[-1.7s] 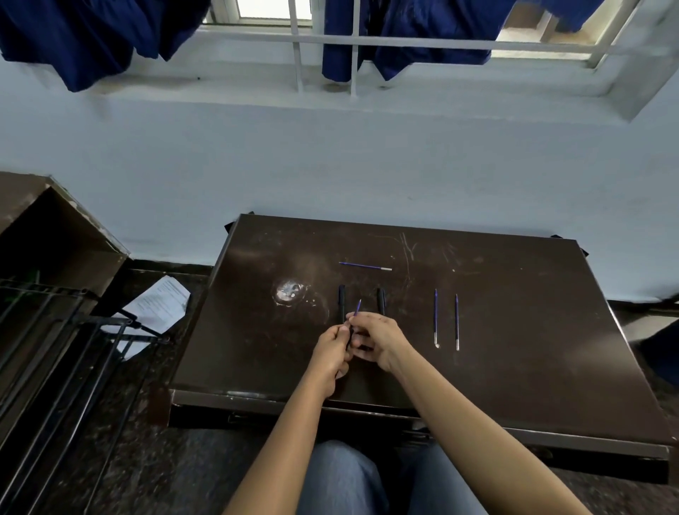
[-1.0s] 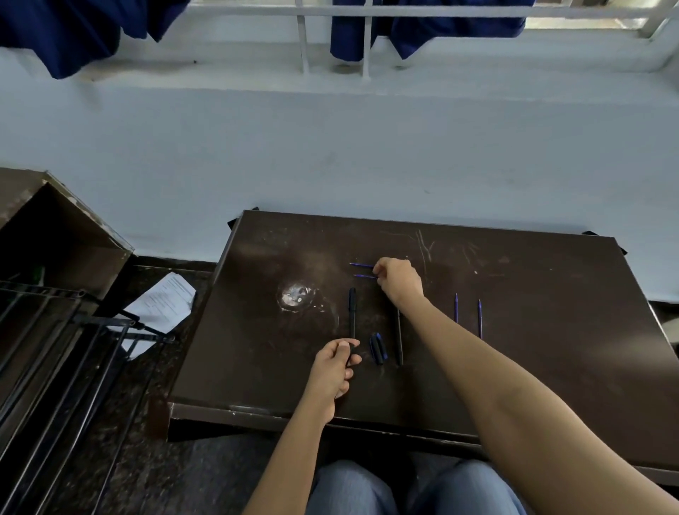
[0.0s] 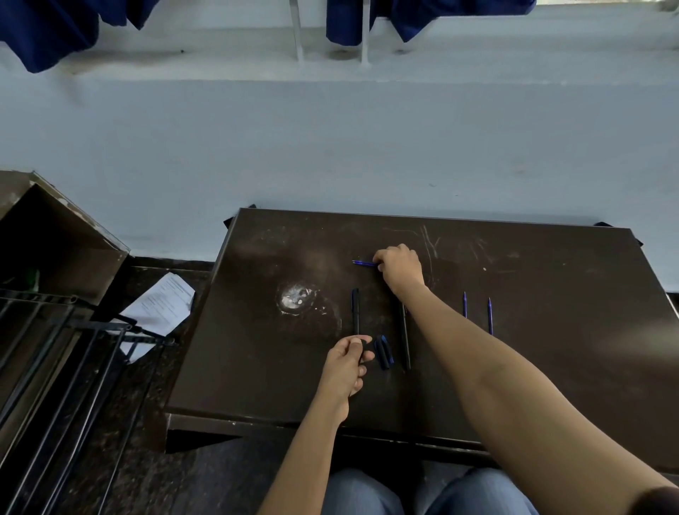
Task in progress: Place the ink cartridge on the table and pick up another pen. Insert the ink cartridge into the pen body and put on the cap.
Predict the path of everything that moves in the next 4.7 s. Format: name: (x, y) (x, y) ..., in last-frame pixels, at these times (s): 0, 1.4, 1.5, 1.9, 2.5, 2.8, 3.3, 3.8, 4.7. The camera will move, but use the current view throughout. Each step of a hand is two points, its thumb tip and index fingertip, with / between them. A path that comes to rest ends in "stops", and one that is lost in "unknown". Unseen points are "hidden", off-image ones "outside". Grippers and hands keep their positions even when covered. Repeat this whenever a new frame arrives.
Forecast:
black pen barrel: (355, 361) (375, 379) (374, 380) (375, 386) (355, 389) (349, 386) (341, 389) (358, 409) (381, 461)
blue ink cartridge: (465, 308) (425, 291) (414, 294) (408, 308) (365, 340) (360, 338) (351, 341) (373, 349) (400, 387)
black pen grip with blue tip: (387, 349) (387, 349) (387, 349) (387, 349) (387, 349) (387, 349) (388, 339) (393, 323) (435, 367)
left hand: (358, 341)/(372, 340) (372, 353)/(395, 363) (370, 354)/(394, 364) (369, 364)/(396, 375) (350, 365)/(375, 370) (344, 365)/(364, 363) (337, 367)/(355, 365) (357, 382)/(379, 380) (385, 425)/(413, 433)
right hand: (383, 261)/(377, 256) (428, 291)/(422, 299) (418, 295)/(412, 302) (413, 314)/(405, 323) (384, 351)/(376, 346) (389, 343)/(392, 339) (383, 341)/(389, 344) (401, 317)/(396, 317) (438, 362)/(425, 352)

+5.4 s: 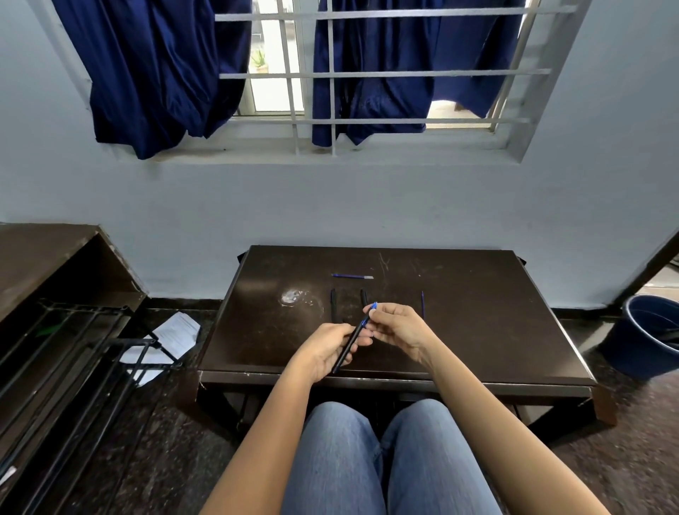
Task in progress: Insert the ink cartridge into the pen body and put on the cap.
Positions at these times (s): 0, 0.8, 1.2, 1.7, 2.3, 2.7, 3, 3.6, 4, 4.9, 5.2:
black pen barrel: (346, 350) (344, 358) (345, 357) (347, 362) (348, 363) (350, 364) (350, 365) (353, 368) (356, 368) (346, 357) (348, 358)
black pen grip with blue tip: (368, 315) (370, 327) (370, 327) (373, 329) (371, 329) (372, 329) (372, 328) (373, 329) (376, 325) (360, 320) (361, 312)
left hand: (356, 328)/(372, 334) (360, 344)/(366, 338) (355, 339)/(368, 347) (366, 342)/(368, 350) (356, 331)/(374, 349) (362, 340)/(378, 351) (374, 344)/(378, 350) (368, 342)/(384, 351) (369, 342)/(381, 350) (356, 335)/(362, 342) (363, 332)/(362, 336)
right hand: (369, 312)/(362, 312) (369, 323)/(364, 324) (368, 324)/(363, 324) (369, 326)/(366, 328) (369, 325)/(365, 327) (370, 325)/(367, 328) (366, 323)/(371, 331) (375, 321)/(362, 324) (371, 324)/(365, 325) (359, 325)/(346, 320) (358, 318)/(339, 311)

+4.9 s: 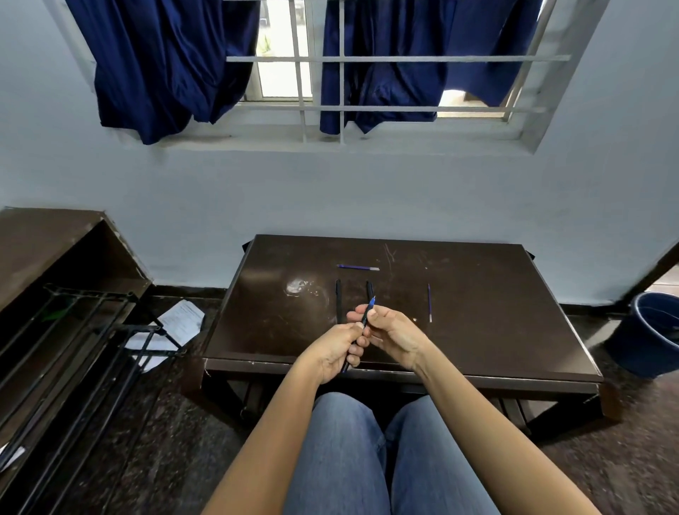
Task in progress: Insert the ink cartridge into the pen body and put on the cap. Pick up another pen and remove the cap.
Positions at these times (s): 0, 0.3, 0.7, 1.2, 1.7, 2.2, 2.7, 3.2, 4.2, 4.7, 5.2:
black pen barrel: (352, 348) (354, 345) (345, 331) (332, 322) (332, 320) (339, 313) (351, 312) (346, 322) (350, 310) (354, 286) (361, 281)
black pen grip with blue tip: (368, 311) (371, 305) (362, 310) (337, 314) (338, 314) (350, 305) (362, 304) (356, 308) hidden hidden hidden
black pen cap with blue clip: (352, 317) (352, 317) (352, 317) (352, 317) (357, 320) (371, 289) (374, 281) (360, 295) (354, 296) (353, 285) (360, 282)
left hand: (363, 326)/(369, 333) (370, 323)/(370, 327) (354, 323)/(362, 331) (335, 328)/(346, 332) (336, 328)/(347, 330) (344, 321)/(357, 323) (356, 318)/(368, 321) (352, 316)/(368, 321) (353, 317)/(353, 314) (356, 297)/(352, 297) (365, 295)/(357, 293)
right hand: (366, 316)/(353, 311) (366, 309)/(346, 302) (360, 317)/(349, 313) (364, 318)/(355, 308) (360, 328)/(357, 321) (369, 293)/(373, 279) (373, 286)/(378, 271) (359, 299)/(361, 282) (370, 309)/(373, 298) (382, 313)/(386, 302) (380, 316)/(378, 302)

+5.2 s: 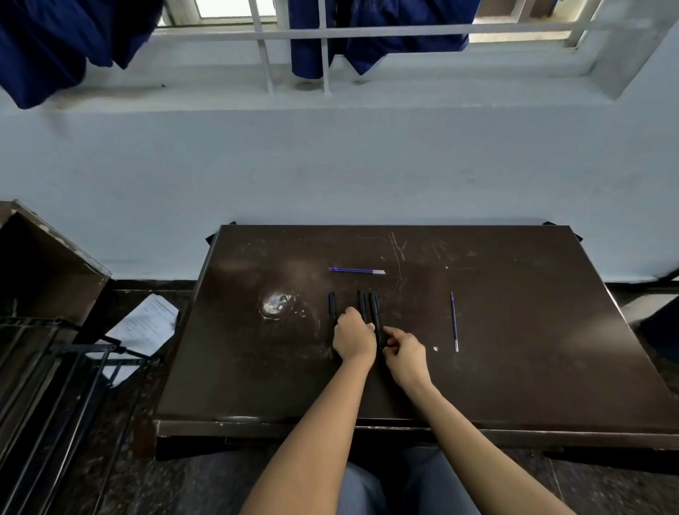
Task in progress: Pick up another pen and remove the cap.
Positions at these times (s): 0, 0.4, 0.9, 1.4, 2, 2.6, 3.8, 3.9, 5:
black pen barrel: (364, 321) (369, 323) (365, 343) stops
black pen barrel: (333, 317) (333, 317) (333, 317) (364, 341) (357, 337) (337, 360) (342, 356) (345, 357) (361, 367)
black pen cap with blue clip: (332, 302) (332, 302) (332, 302) (372, 312) (367, 321) (357, 335) hidden hidden hidden
black pen grip with blue tip: hidden hidden hidden hidden hidden (340, 352) (350, 344) (354, 344) (385, 344)
left hand: (370, 322)/(358, 316) (367, 325)/(361, 321) (338, 340)/(321, 331) (363, 367)/(357, 355) (353, 342)/(368, 347) (339, 360)/(353, 372) (347, 364)/(358, 383) (350, 367)/(359, 383) (374, 361)/(379, 397)
right hand: (389, 348)/(387, 325) (389, 347)/(385, 324) (383, 348)/(381, 330) (372, 319)/(375, 314) (360, 335)/(353, 336) (357, 328)/(351, 327) (344, 349)/(340, 354) (350, 350)/(344, 353) (377, 342)/(367, 349)

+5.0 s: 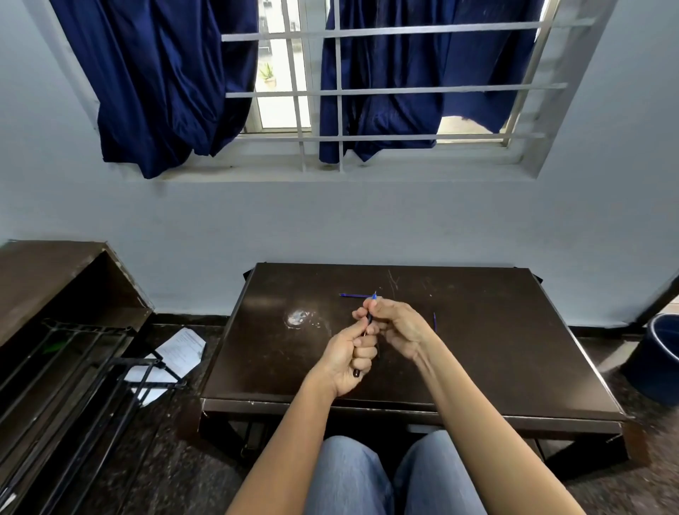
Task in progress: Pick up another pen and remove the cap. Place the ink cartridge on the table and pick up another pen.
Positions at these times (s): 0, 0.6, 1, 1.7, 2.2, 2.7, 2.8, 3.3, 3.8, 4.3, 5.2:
black pen barrel: (361, 348) (363, 337) (362, 331) (360, 333) (352, 338) (335, 346) (334, 347) (334, 350) (342, 344) (331, 337) (329, 343)
black pen grip with blue tip: (372, 304) (372, 296) (373, 300) (370, 304) (361, 308) (368, 312) (367, 320) (357, 342) (357, 349) stops
blue ink cartridge: hidden hidden hidden hidden (357, 319) (338, 318) (337, 320) (337, 320) (347, 308) (355, 282) (355, 294)
left hand: (367, 317)/(368, 332) (370, 308)/(375, 315) (376, 312)/(373, 317) (360, 312)/(370, 320) (352, 318)/(362, 321) (337, 331)/(346, 332) (335, 333)/(344, 335) (335, 333)/(344, 334) (343, 328)/(351, 333) (335, 325)/(343, 329) (332, 334)/(341, 339)
right hand: (369, 307)/(362, 308) (368, 294)/(365, 296) (375, 301)/(362, 292) (372, 308)/(363, 296) (362, 308)/(353, 302) (366, 313)/(365, 313) (364, 327)/(365, 328) (353, 337)/(358, 337) (348, 305)/(344, 305) (358, 290)/(353, 288) (370, 294)/(365, 291)

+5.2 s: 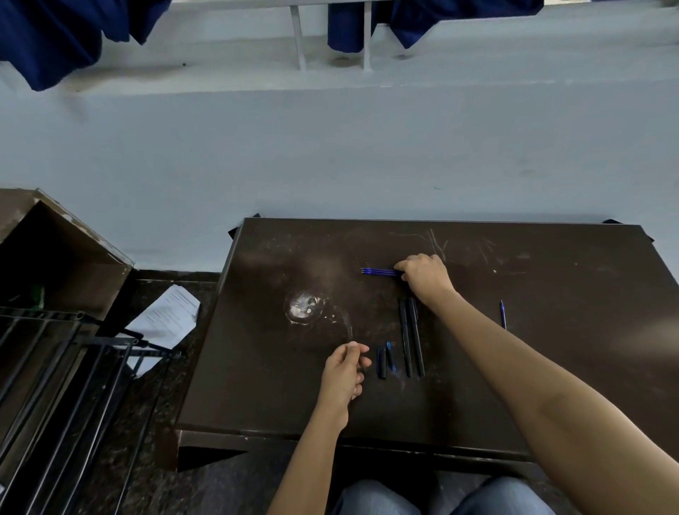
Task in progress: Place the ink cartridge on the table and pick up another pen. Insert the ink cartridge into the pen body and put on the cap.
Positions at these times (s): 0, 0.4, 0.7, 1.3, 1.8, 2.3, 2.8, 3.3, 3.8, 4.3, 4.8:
black pen barrel: (351, 359) (365, 363) (375, 366) (384, 376) (387, 384) (371, 383) (353, 381) (362, 381) (396, 403) (410, 427) (421, 461)
black pen grip with blue tip: (389, 357) (389, 357) (389, 357) hidden hidden hidden (390, 353) (402, 320) (439, 327) (464, 329) (457, 368)
blue ink cartridge: (503, 315) (503, 315) (498, 315) (485, 316) (442, 328) (401, 355) (364, 351) (370, 349) (410, 374) (436, 391) (447, 432)
left hand: (355, 346)/(369, 351) (365, 345)/(380, 351) (376, 352)/(391, 350) (390, 365)/(409, 364) (397, 373)/(418, 375) (382, 374)/(394, 369) (358, 370)/(374, 366) (365, 368)/(382, 358) (393, 390)/(423, 385) (411, 407)/(443, 398) (427, 440)/(458, 430)
right hand: (406, 271)/(399, 264) (412, 269)/(404, 259) (472, 301)/(499, 294) (489, 310)/(480, 322) (438, 334)/(436, 326) (387, 374)/(383, 364) (396, 360)/(393, 348) (393, 334)/(397, 317) (437, 347)/(448, 316) (461, 362)/(478, 321) (461, 406)/(468, 356)

